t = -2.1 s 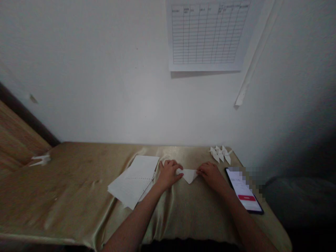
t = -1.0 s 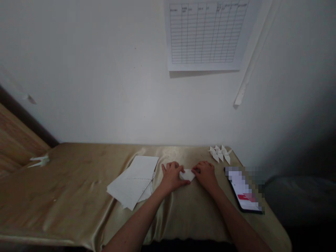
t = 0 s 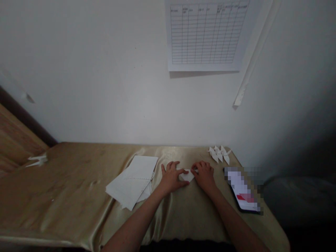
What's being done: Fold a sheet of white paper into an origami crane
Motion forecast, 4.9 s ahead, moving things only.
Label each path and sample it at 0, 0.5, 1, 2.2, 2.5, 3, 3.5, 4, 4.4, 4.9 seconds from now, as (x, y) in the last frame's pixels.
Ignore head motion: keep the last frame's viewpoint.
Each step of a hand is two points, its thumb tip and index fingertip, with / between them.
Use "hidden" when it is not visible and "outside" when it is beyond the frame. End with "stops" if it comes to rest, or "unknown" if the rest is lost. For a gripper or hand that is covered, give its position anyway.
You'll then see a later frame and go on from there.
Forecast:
left hand: (188, 185)/(187, 173) (187, 183)/(187, 173) (188, 185)/(186, 173) (190, 183)/(187, 172) (185, 178)/(187, 171) stops
right hand: (193, 170)/(193, 169) (192, 177)/(192, 169) (191, 179)/(193, 167) (203, 165)/(199, 165) (201, 167)/(199, 167) (198, 172)/(198, 166) (193, 180)/(196, 166) (190, 184)/(195, 166) (193, 179)/(194, 167) (200, 169)/(196, 167)

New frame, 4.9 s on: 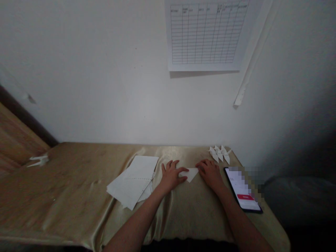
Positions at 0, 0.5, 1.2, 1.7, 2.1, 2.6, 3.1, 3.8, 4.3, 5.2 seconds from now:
folded white origami paper: (190, 174) (189, 173) (189, 173) (189, 173) (188, 173) (188, 173) (190, 163) (190, 165) (191, 168) (189, 172)
left hand: (186, 179)/(187, 170) (186, 179)/(185, 169) (176, 170)/(178, 169) (187, 182)/(180, 166) (185, 179)/(179, 168) (183, 176)/(183, 168) (185, 173)/(187, 169) (187, 174)/(189, 168) (193, 176)/(188, 165) (183, 174)/(187, 165)
right hand: (201, 169)/(197, 167) (201, 168)/(196, 166) (199, 171)/(195, 169) (193, 181)/(194, 168) (192, 181)/(194, 168) (196, 171)/(195, 168) (198, 166)/(198, 159) (195, 168)/(192, 168) (194, 168)/(193, 163) (197, 170)/(195, 169)

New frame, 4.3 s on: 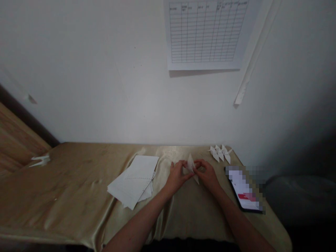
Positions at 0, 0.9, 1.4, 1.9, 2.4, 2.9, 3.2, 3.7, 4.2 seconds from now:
left hand: (193, 176)/(188, 164) (183, 173)/(187, 165) (181, 174)/(185, 171) (187, 176)/(188, 171) (188, 178)/(188, 170) (188, 176)/(189, 167) (188, 177)/(190, 165) (189, 177)/(190, 163) (188, 177)/(190, 163)
right hand: (194, 168)/(194, 163) (198, 169)/(195, 169) (197, 174)/(189, 171) (198, 173)/(191, 170) (198, 172)/(193, 170) (197, 173)/(192, 169) (197, 173)/(192, 169) (197, 173)/(192, 168) (194, 174)/(191, 164)

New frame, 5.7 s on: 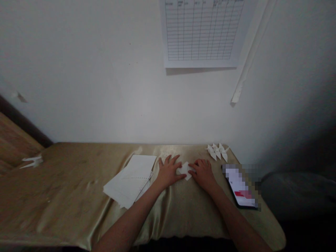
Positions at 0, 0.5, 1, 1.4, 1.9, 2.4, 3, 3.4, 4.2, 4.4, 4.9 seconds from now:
left hand: (185, 177)/(182, 169) (183, 177)/(179, 171) (184, 179)/(186, 172) (188, 182)/(186, 175) (186, 178)/(186, 175) (185, 178)/(185, 173) (186, 182)/(187, 174) (185, 182)/(185, 176) (187, 181)/(186, 175) (187, 181)/(189, 173) (187, 181)/(189, 174)
right hand: (190, 171)/(189, 165) (192, 171)/(191, 169) (194, 170)/(196, 169) (200, 169)/(195, 170) (197, 169)/(194, 167) (195, 168)/(192, 168) (191, 167)/(190, 167) stops

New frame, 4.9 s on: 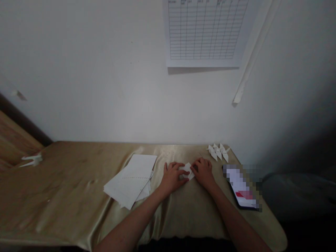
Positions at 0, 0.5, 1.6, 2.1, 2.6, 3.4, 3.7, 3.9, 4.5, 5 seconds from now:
right hand: (192, 167)/(192, 167) (192, 167)/(193, 166) (193, 167)/(193, 166) (194, 166)/(194, 165) (193, 168)/(194, 167) (191, 177)/(193, 168) (190, 180)/(193, 168) (190, 181)/(193, 168) (193, 169)/(194, 167) (190, 180)/(193, 167)

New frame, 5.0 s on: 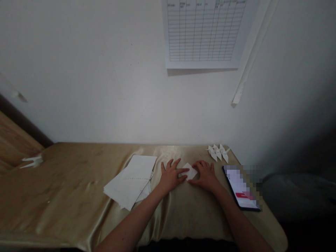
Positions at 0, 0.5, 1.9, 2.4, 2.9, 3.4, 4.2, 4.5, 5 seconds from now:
right hand: (190, 181)/(193, 168) (191, 177)/(193, 168) (195, 165)/(194, 166) (194, 169)/(194, 166) (190, 179)/(193, 167) (190, 179)/(193, 167) (194, 167)/(194, 166) (194, 166)/(194, 166) (191, 173)/(189, 168)

